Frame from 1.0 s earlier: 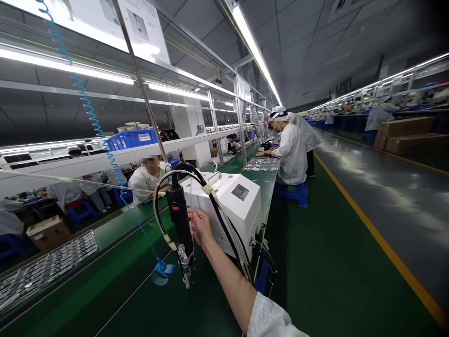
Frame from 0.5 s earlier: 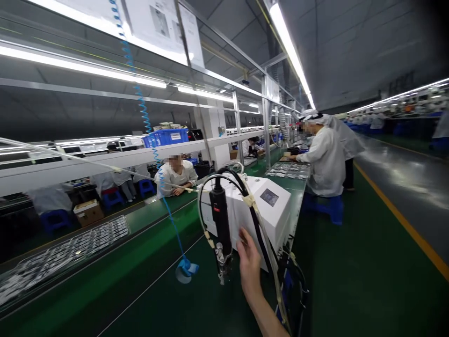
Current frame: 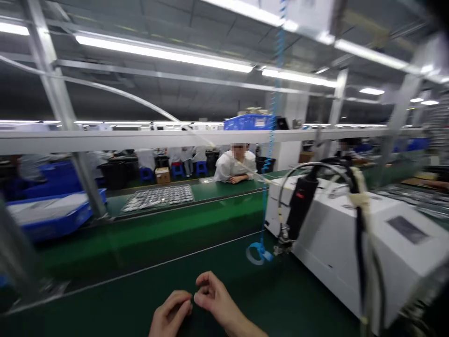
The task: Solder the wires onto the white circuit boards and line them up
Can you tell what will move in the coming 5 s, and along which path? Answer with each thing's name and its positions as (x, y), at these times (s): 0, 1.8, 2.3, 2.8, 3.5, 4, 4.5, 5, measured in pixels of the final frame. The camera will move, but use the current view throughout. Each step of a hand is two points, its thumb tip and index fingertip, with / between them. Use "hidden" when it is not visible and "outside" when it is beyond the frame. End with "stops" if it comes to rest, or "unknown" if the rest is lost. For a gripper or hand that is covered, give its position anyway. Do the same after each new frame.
right hand: (195, 299)/(199, 286) (186, 305)/(178, 285) (185, 306)/(176, 291) (189, 315)/(179, 288) (186, 305)/(179, 285) stops

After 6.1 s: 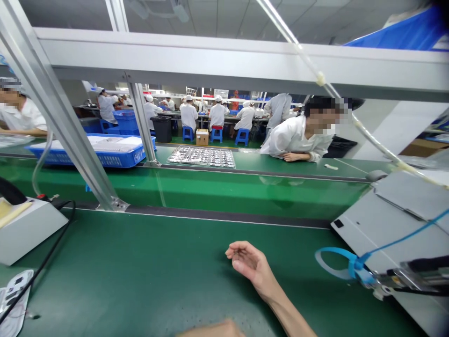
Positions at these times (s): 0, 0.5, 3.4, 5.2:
left hand: outside (250, 327)/(252, 330) unknown
right hand: (234, 261)/(231, 247) (234, 254)/(231, 258) (221, 285)/(210, 278) (217, 274)/(213, 270)

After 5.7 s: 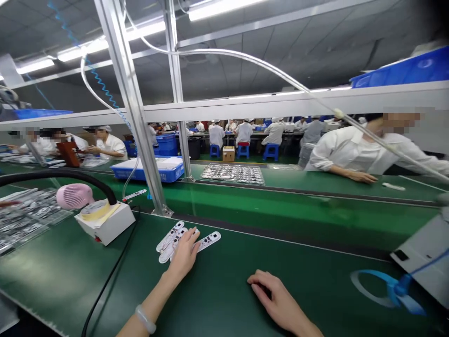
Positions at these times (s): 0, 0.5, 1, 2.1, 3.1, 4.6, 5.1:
white oblong circuit board: (205, 242) (235, 247) stops
blue anti-static wrist strap: (382, 289) (382, 289) (311, 266) (264, 221) (334, 288) hidden hidden
left hand: (197, 241)/(199, 233) (229, 253)/(234, 246) unknown
right hand: (251, 281)/(247, 287) (420, 320)/(431, 301) (319, 249)/(303, 240) (271, 221)/(260, 206) (296, 212)/(293, 211) (256, 218)/(248, 227) (277, 217)/(276, 217)

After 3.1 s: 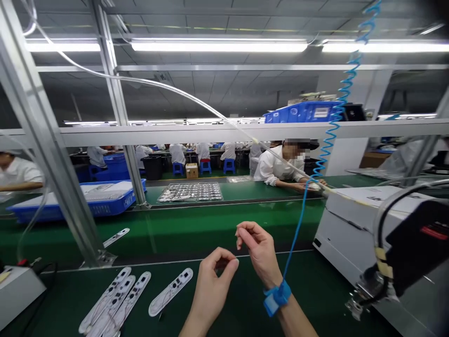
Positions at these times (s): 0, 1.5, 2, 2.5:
left hand: (239, 257)/(237, 262) (202, 282)/(204, 288) unknown
right hand: (240, 228)/(238, 227) (206, 243)/(201, 255) (234, 231)/(234, 231) (231, 253)/(232, 253)

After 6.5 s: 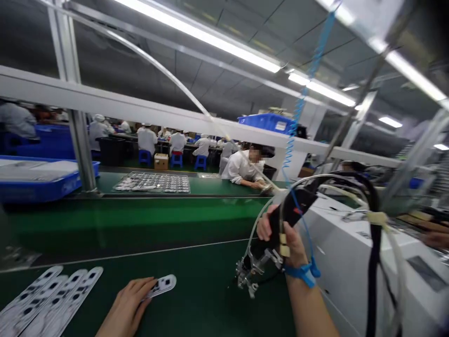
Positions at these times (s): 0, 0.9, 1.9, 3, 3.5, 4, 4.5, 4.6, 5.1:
black electric soldering gun: (282, 225) (247, 224) (236, 222) (288, 222) outside outside (366, 245) (367, 247) (345, 242)
white oblong circuit board: (154, 288) (169, 286) (203, 289) hidden hidden hidden hidden hidden hidden
left hand: (146, 299)/(158, 283) (173, 288)/(179, 279) (202, 294)/(209, 290) unknown
right hand: (281, 219)/(267, 216) (262, 207)/(250, 208) (249, 209)/(240, 213) (273, 213)/(278, 208) (349, 247)/(346, 227) outside/(430, 99) (433, 48)/(378, 97) (433, 43)/(379, 93) (398, 72)/(377, 92)

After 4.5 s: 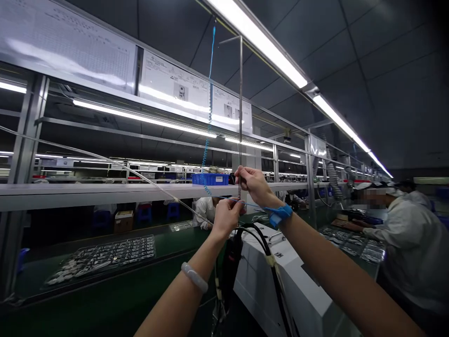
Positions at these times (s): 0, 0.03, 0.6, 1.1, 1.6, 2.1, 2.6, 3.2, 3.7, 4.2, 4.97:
black electric soldering gun: (231, 267) (231, 268) (230, 268) (233, 268) (233, 268) (216, 271) (200, 266) (196, 271) (195, 273) stops
left hand: (244, 200)/(247, 209) (244, 201)/(247, 211) (228, 207)/(228, 206) (188, 277)/(191, 279) outside outside outside outside outside outside outside
right hand: (237, 164)/(235, 177) (237, 161)/(236, 174) (231, 171)/(233, 175) (266, 270)/(265, 271) (251, 278)/(258, 260) (219, 271)/(212, 270) (206, 255)/(201, 259) (202, 260)/(199, 260) (200, 260)/(199, 261) (200, 261)/(198, 262) (196, 259)/(195, 264)

